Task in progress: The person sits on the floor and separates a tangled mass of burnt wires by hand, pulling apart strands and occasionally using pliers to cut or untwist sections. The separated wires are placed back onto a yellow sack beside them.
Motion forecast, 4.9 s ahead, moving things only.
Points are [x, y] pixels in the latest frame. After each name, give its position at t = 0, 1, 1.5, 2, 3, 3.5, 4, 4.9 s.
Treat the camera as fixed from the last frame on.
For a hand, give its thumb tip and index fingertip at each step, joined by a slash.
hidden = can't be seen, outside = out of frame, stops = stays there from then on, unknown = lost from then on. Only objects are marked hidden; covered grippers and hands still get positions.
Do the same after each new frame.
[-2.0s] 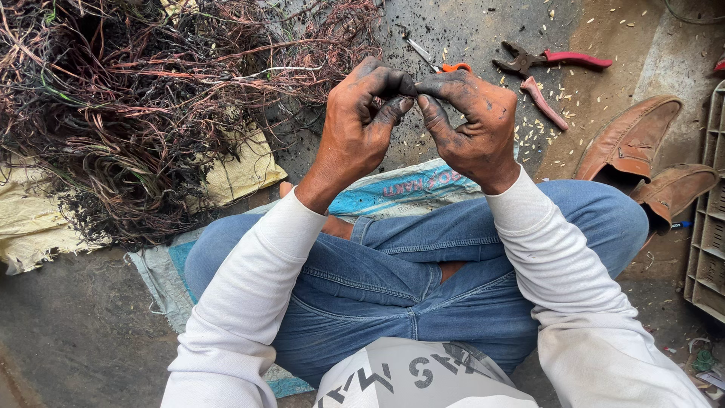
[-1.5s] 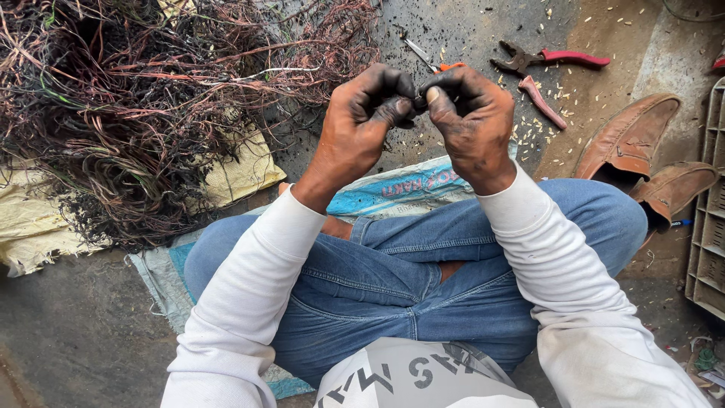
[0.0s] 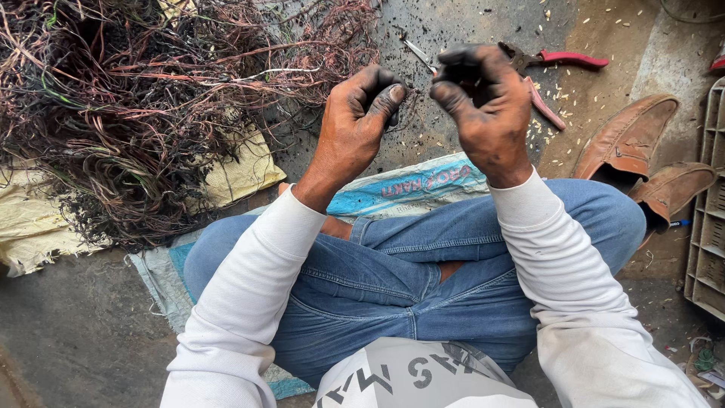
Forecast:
small tangle of burnt wire strands: [399, 104] [413, 111] [392, 90] [411, 112] [417, 90] [408, 121] [412, 115] [428, 111]
left hand: [403, 88]/[403, 94] [411, 103]/[410, 102] [403, 87]/[389, 64] [404, 103]/[406, 92] [405, 90]/[400, 85] [389, 85]/[368, 102] [396, 107]/[399, 99] [422, 131]/[420, 112]
right hand: [435, 85]/[444, 65] [432, 85]/[427, 103] [421, 99]/[422, 88] [413, 103]/[425, 95] [435, 90]/[437, 79] [417, 110]/[419, 104] [420, 104]/[428, 99] [457, 68]/[452, 48]

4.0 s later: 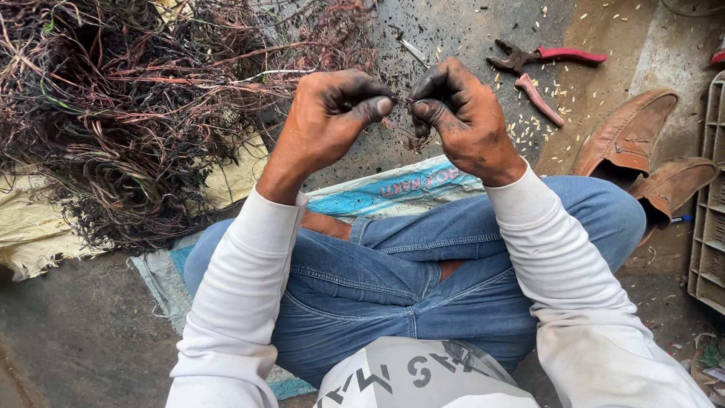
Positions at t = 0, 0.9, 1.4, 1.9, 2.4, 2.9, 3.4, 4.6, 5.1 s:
small tangle of burnt wire strands: [408, 117] [423, 112] [415, 93] [415, 93] [414, 90] [418, 88] [414, 87] [380, 73] [367, 100]
left hand: [391, 108]/[394, 101] [418, 132]/[416, 113] [400, 102]/[406, 107] [406, 105]/[406, 103] [406, 103]/[402, 95] [406, 101]/[399, 97] [404, 100]/[399, 99] [363, 66]/[372, 65] [364, 75]/[358, 44]
right hand: [415, 106]/[423, 101] [452, 70]/[446, 50] [439, 85]/[443, 55] [419, 95]/[440, 60] [421, 94]/[441, 59] [432, 77]/[441, 53] [414, 93]/[435, 57] [425, 90]/[430, 39] [378, 128]/[377, 103]

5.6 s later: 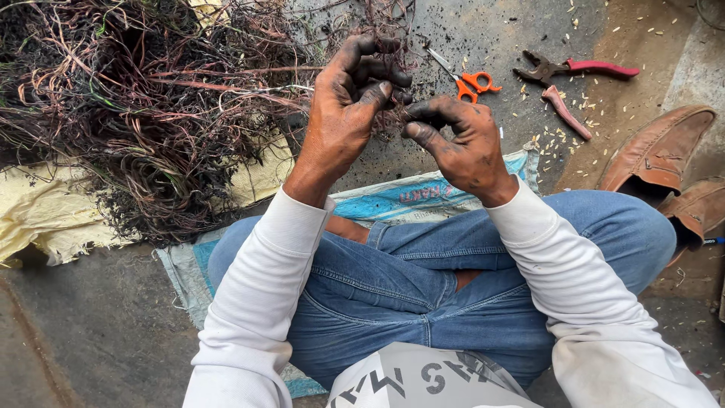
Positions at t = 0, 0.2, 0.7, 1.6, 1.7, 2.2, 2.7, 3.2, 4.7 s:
small tangle of burnt wire strands: [398, 109] [404, 116] [495, 68] hidden hidden hidden hidden hidden hidden
loose bundle of reddish copper wires: [374, 34] [374, 34] [374, 34] [366, 64] [360, 56] [382, 75] [401, 44] [368, 69] [373, 89]
left hand: [389, 85]/[391, 47] [402, 95]/[412, 60] [365, 108]/[397, 43] [325, 61]/[323, 63] [314, 52]/[319, 54] [374, 82]/[365, 72] [344, 64]/[341, 36] [336, 58]/[320, 39] [379, 96]/[382, 73]
right hand: [411, 130]/[411, 119] [416, 135]/[421, 124] [510, 83]/[513, 79] [440, 116]/[447, 105] [468, 93]/[471, 94] [424, 112]/[425, 74] [466, 91]/[470, 80] [456, 77]/[463, 41] [393, 96]/[404, 88]

